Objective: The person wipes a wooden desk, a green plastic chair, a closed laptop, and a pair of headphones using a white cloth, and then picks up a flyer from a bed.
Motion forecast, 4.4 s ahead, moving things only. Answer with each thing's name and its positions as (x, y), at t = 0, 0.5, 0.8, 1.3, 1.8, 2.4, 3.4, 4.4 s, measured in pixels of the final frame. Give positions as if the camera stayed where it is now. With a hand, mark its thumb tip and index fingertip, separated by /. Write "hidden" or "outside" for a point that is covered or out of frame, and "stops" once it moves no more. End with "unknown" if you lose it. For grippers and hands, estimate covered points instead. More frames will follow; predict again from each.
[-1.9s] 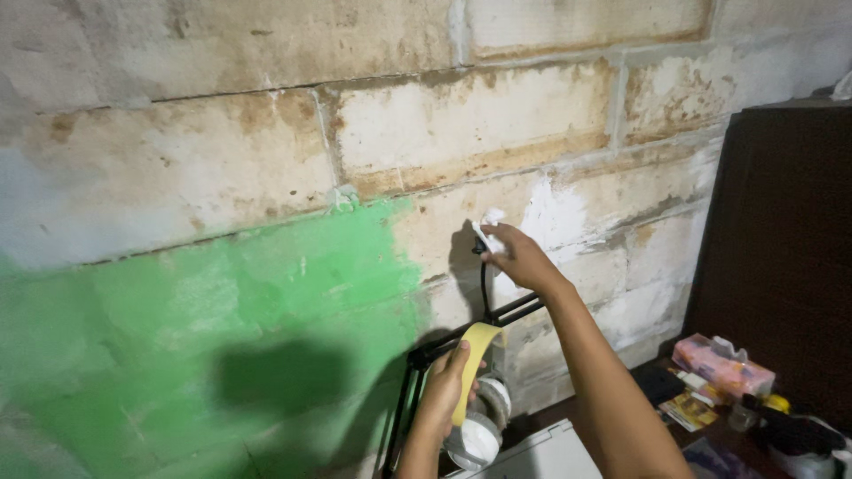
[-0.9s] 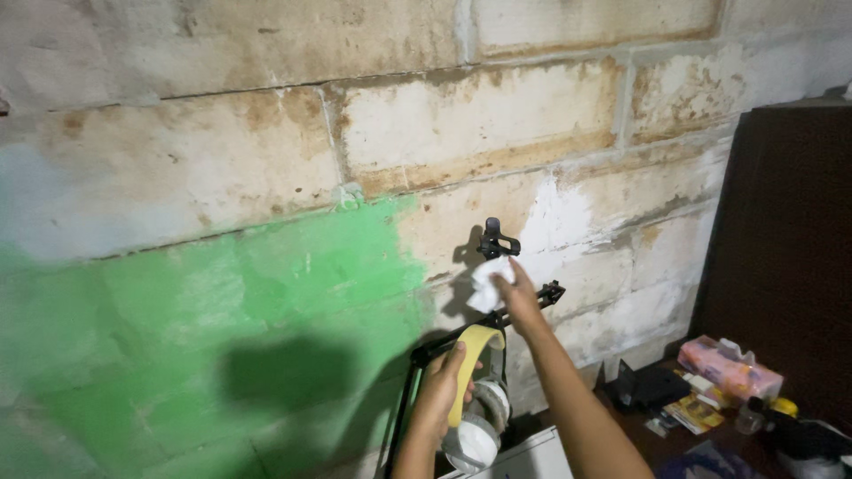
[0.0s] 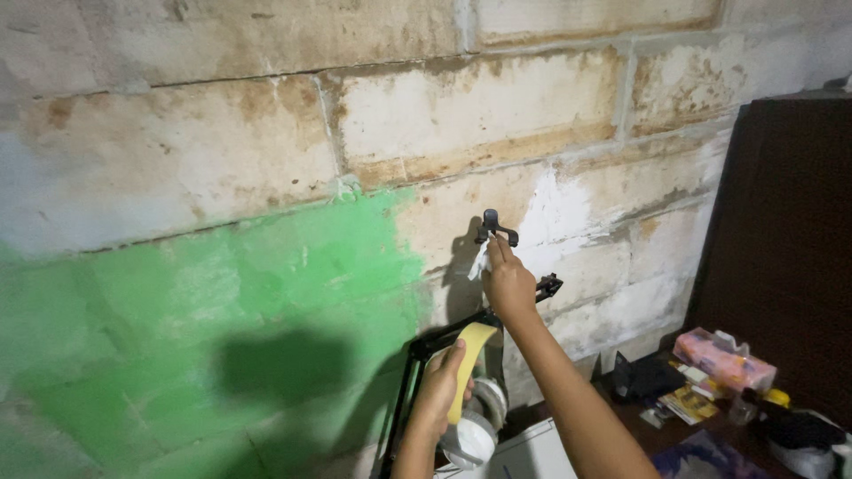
white cloth: (481, 259) (509, 261) (480, 226) (504, 241) (557, 328) (576, 291) (544, 287) (561, 389)
yellow and white headphones: (473, 395) (470, 395) (466, 396) (467, 393) (478, 364) (515, 295) (494, 276) (496, 282)
left hand: (462, 340)/(477, 362) (453, 341)/(472, 361) (450, 341)/(469, 364) (453, 338)/(470, 358) (463, 311)/(471, 333) (482, 291)/(474, 261) (460, 248)/(461, 222) (466, 311)/(443, 273)
right hand: (487, 272)/(493, 241) (514, 242)/(515, 229) (478, 229)/(487, 212) (490, 217)/(506, 207) (531, 298)/(528, 278) (554, 259)/(552, 248) (529, 246)/(532, 239) (571, 365)/(555, 366)

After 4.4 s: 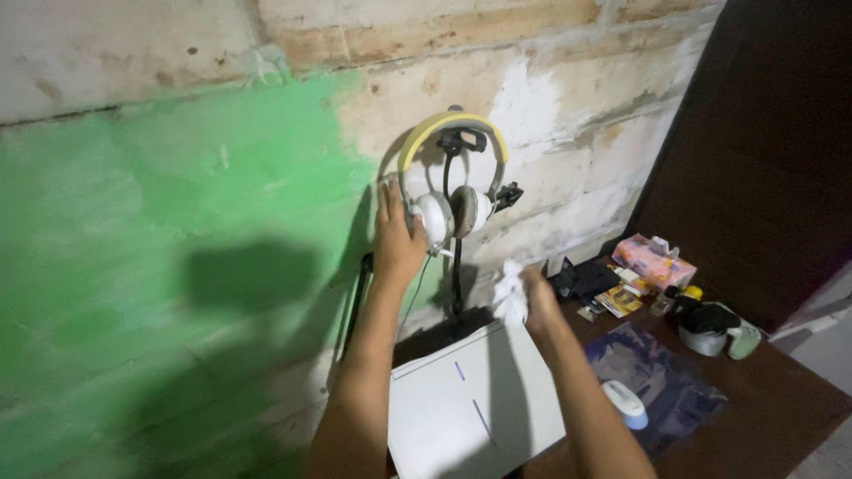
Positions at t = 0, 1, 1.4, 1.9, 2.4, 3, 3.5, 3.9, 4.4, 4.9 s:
white cloth: (510, 293) (405, 398) (467, 337) (447, 345) (483, 339) (489, 370) (479, 413) (480, 411) (552, 472) outside
left hand: (417, 218)/(391, 175) (391, 401)/(379, 375) (377, 403)/(362, 386) (373, 402)/(364, 387) (374, 401)/(361, 385) (426, 399)/(414, 372) (429, 414)/(420, 386) (426, 434)/(418, 405) outside/(425, 456) outside
right hand: (522, 271)/(506, 271) (408, 437)/(402, 407) (456, 360)/(465, 348) (437, 372)/(444, 353) (480, 368)/(477, 345) (488, 396)/(486, 372) (485, 450)/(479, 424) (475, 451)/(479, 422) outside/(541, 463) outside

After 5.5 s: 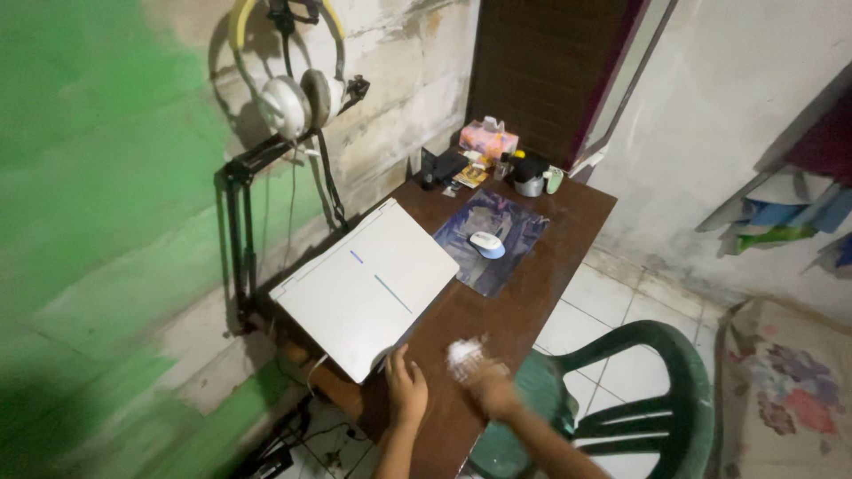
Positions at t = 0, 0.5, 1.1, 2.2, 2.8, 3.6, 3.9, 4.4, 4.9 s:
white cloth: (465, 355) (484, 356) (512, 306) (510, 307) (617, 335) hidden hidden (608, 401) (659, 419)
green plastic chair: (606, 410) (606, 410) (606, 410) (606, 410) (606, 410) (602, 411) (585, 413) (595, 427) (633, 461)
left hand: (412, 362)/(404, 345) (460, 339)/(451, 322) (498, 325)/(489, 311) (461, 347)/(449, 334) (548, 384)/(538, 367) (654, 468)/(633, 410) (614, 452)/(600, 402) (596, 455)/(587, 412) (595, 465)/(572, 420)
right hand: (480, 390)/(474, 385) (472, 387)/(464, 372) (520, 331)/(511, 310) (502, 326)/(503, 303) (625, 363)/(613, 342) (649, 375)/(647, 387) (617, 365)/(611, 373) (598, 366)/(590, 375) (622, 394)/(637, 429)

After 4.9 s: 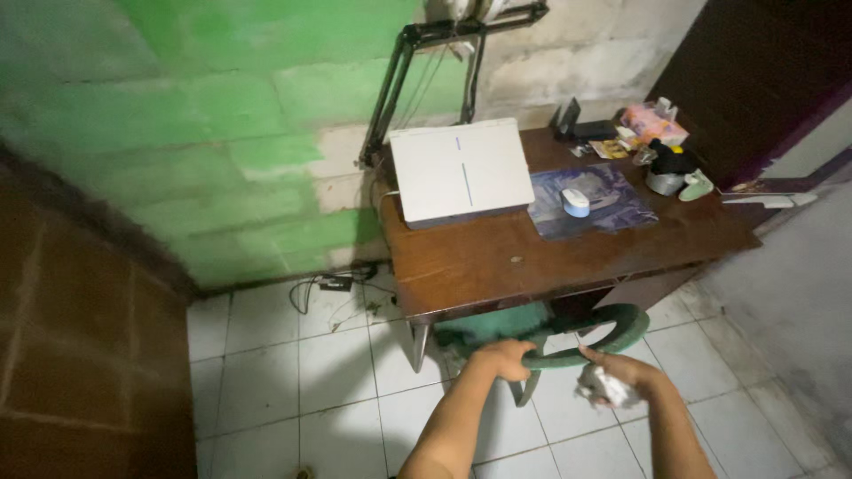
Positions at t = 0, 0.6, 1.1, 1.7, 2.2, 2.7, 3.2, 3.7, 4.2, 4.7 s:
white cloth: (606, 387) (512, 259) (429, 252) (403, 251) (430, 224) (353, 260) (287, 471) outside outside outside
green plastic chair: (532, 342) (420, 299) (420, 299) (420, 299) hidden hidden hidden hidden hidden hidden
left hand: (524, 377)/(533, 346) (447, 301)/(439, 296) (395, 285)/(389, 283) (386, 279)/(381, 285) (362, 274)/(356, 281) (336, 331)/(330, 341) outside outside outside outside
right hand: (585, 347)/(581, 385) (495, 251)/(502, 239) (419, 262)/(416, 239) (409, 261)/(401, 246) (418, 226)/(414, 217) (349, 271)/(351, 265) outside/(296, 467) outside outside outside

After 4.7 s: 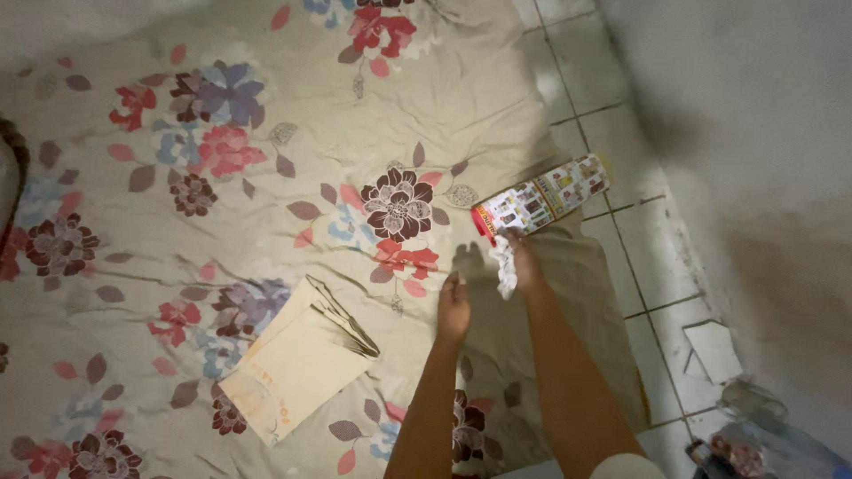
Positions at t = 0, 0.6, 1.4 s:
white cloth: (503, 265) (538, 288) (745, 425)
red and white printed flyer: (539, 198) (511, 241) (612, 309)
left hand: (461, 282)/(456, 274) (495, 302)/(445, 281) (585, 319)/(589, 301)
right hand: (510, 231)/(503, 225) (552, 254)/(540, 245) (789, 377)/(768, 338)

